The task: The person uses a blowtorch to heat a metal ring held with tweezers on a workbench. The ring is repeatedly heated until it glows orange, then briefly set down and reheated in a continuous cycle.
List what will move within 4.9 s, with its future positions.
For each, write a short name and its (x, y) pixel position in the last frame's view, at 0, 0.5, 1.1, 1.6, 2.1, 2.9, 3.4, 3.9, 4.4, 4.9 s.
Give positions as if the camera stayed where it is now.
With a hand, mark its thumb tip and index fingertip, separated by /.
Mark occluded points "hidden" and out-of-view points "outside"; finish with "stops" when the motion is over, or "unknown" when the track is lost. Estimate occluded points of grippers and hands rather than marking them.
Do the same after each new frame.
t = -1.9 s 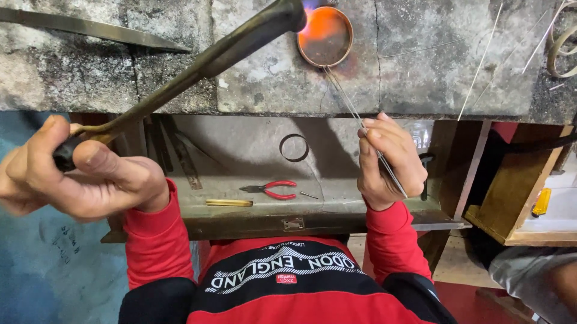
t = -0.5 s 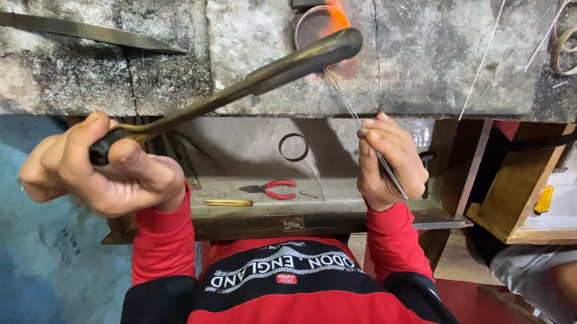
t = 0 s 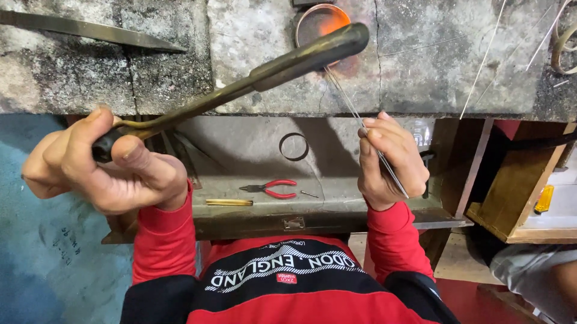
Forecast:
brass blowtorch: (230, 94) (211, 111) (166, 89) (171, 84) (176, 108) (227, 69) (224, 94) (178, 95) (167, 85) (136, 49)
long steel tweezers: (366, 131) (367, 131) (367, 132) (366, 132) (366, 132) (366, 132) (365, 131) (369, 133) (364, 133) (402, 93)
left hand: (119, 146)/(105, 115) (104, 163)/(90, 132) (60, 159)/(45, 129) (62, 157)/(41, 127) (67, 178)/(47, 141) (119, 126)/(105, 98) (111, 148)/(99, 119) (74, 162)/(59, 132) (70, 153)/(51, 123) (72, 116)/(58, 92)
right hand: (368, 137)/(371, 137) (367, 138)/(372, 138) (367, 140)/(371, 137) (367, 140)/(371, 137) (368, 140)/(371, 137) (367, 139)/(371, 137) (367, 139)/(371, 137) (370, 143)/(376, 138) (366, 141)/(370, 139) (401, 96)/(409, 83)

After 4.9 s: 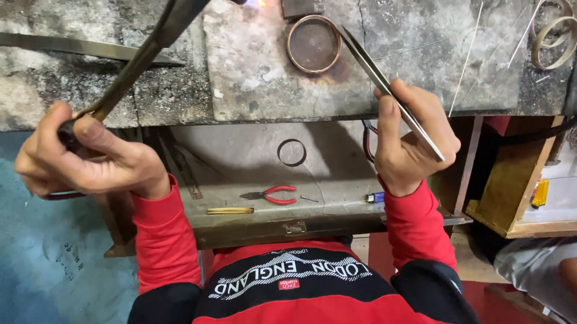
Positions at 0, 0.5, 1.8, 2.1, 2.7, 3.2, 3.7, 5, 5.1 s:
brass blowtorch: (140, 63) (185, 71) (138, 64) (146, 65) (132, 66) (141, 66) (140, 68) (173, 101) (176, 103)
long steel tweezers: (392, 94) (393, 107) (342, 142) (342, 159) (387, 94) (424, 102) (406, 106) (376, 134) (373, 131)
copper-colored metal ring: (314, 43) (330, 32) (329, 53) (305, 71) (307, 74) (313, 63) (338, 19) (310, 54) (309, 49)
left hand: (81, 127)/(66, 106) (109, 133)/(103, 104) (69, 135)/(63, 109) (75, 134)/(68, 109) (65, 134)/(60, 110) (72, 131)/(66, 107) (75, 136)/(68, 109) (84, 159)/(71, 131) (87, 160)/(71, 133)
right hand: (391, 96)/(398, 84) (396, 133)/(405, 126) (340, 141)/(338, 148) (337, 165)/(336, 150) (380, 91)/(380, 83) (425, 102)/(428, 87) (403, 114)/(410, 122) (383, 146)/(387, 138) (378, 141)/(381, 135)

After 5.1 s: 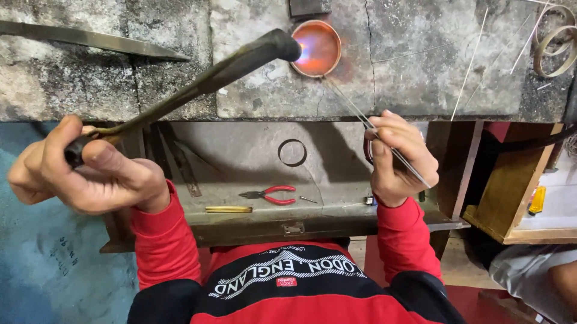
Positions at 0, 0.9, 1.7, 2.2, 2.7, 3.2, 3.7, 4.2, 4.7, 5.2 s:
brass blowtorch: (182, 96) (196, 91) (218, 77) (228, 93) (227, 103) (217, 114) (209, 116) (230, 84) (224, 112) (195, 119)
left hand: (92, 149)/(76, 122) (107, 144)/(87, 117) (124, 134)/(101, 104) (129, 146)/(107, 112) (125, 157)/(107, 121) (118, 164)/(101, 133) (110, 168)/(92, 139) (131, 140)/(108, 110) (122, 163)/(104, 131) (98, 178)/(77, 144)

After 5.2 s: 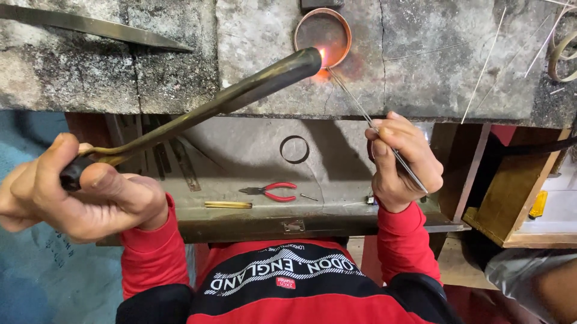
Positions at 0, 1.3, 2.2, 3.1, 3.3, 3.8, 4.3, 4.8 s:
brass blowtorch: (197, 116) (173, 100) (151, 70) (160, 74) (168, 77) (192, 107) (207, 77) (210, 106)
left hand: (93, 178)/(70, 140) (67, 170)/(44, 134) (58, 145)/(37, 114) (59, 142)/(41, 112) (66, 146)/(42, 115) (85, 168)/(62, 127) (109, 142)/(82, 105) (104, 153)/(90, 119)

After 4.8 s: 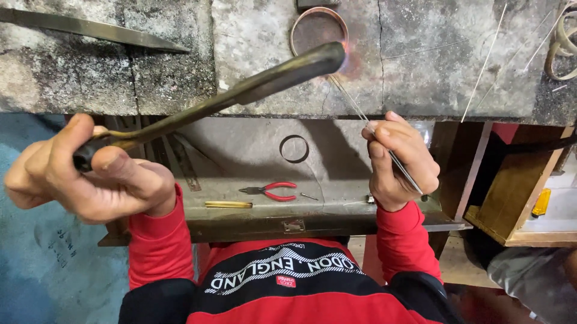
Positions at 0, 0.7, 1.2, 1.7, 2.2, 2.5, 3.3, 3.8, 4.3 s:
brass blowtorch: (207, 108) (115, 58) (117, 60) (117, 61) (111, 60) (113, 59) (116, 53) (118, 61) (116, 63)
long steel tweezers: (374, 131) (402, 95) (401, 127) (398, 146) (429, 89) (416, 130) (424, 109) (437, 117) (431, 119)
copper-colored metal ring: (319, 37) (326, 30) (338, 47) (336, 54) (334, 56) (334, 56) (361, 20) (375, 21) (370, 29)
left hand: (102, 157)/(89, 123) (39, 138)/(20, 107) (43, 143)/(23, 110) (44, 140)/(26, 105) (38, 135)/(27, 107) (40, 136)/(23, 106) (43, 132)/(30, 100) (37, 141)/(29, 105) (35, 141)/(27, 107)
right hand: (379, 143)/(378, 136) (407, 111)/(410, 101) (403, 146)/(408, 138) (382, 149)/(400, 140) (428, 96)/(439, 78) (418, 128)/(423, 117) (427, 130)/(431, 135) (437, 149)/(448, 149) (432, 150)/(443, 151)

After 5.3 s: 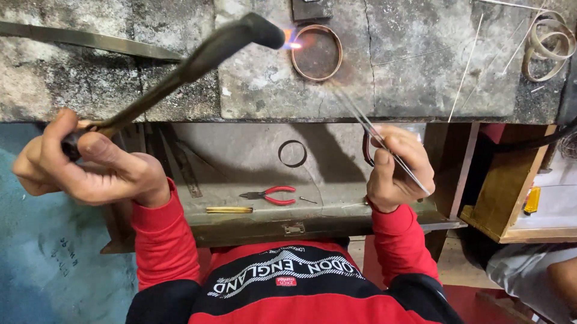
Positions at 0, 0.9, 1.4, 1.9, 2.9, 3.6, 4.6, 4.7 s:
brass blowtorch: (167, 85) (183, 98) (194, 100) (195, 104) (190, 98) (185, 99) (186, 107) (186, 106)
long steel tweezers: (379, 137) (380, 134) (360, 136) (347, 134) (347, 135) stops
left hand: (85, 142)/(71, 114) (100, 143)/(81, 119) (109, 144)/(91, 121) (109, 151)/(90, 124) (97, 151)/(80, 121) (88, 154)/(66, 128) stops
right hand: (384, 152)/(390, 140) (386, 151)/(391, 140) (363, 153)/(365, 147) (350, 150)/(348, 145) (350, 149)/(348, 144) (350, 149)/(348, 146) (346, 145)/(343, 144) (346, 146)/(341, 144)

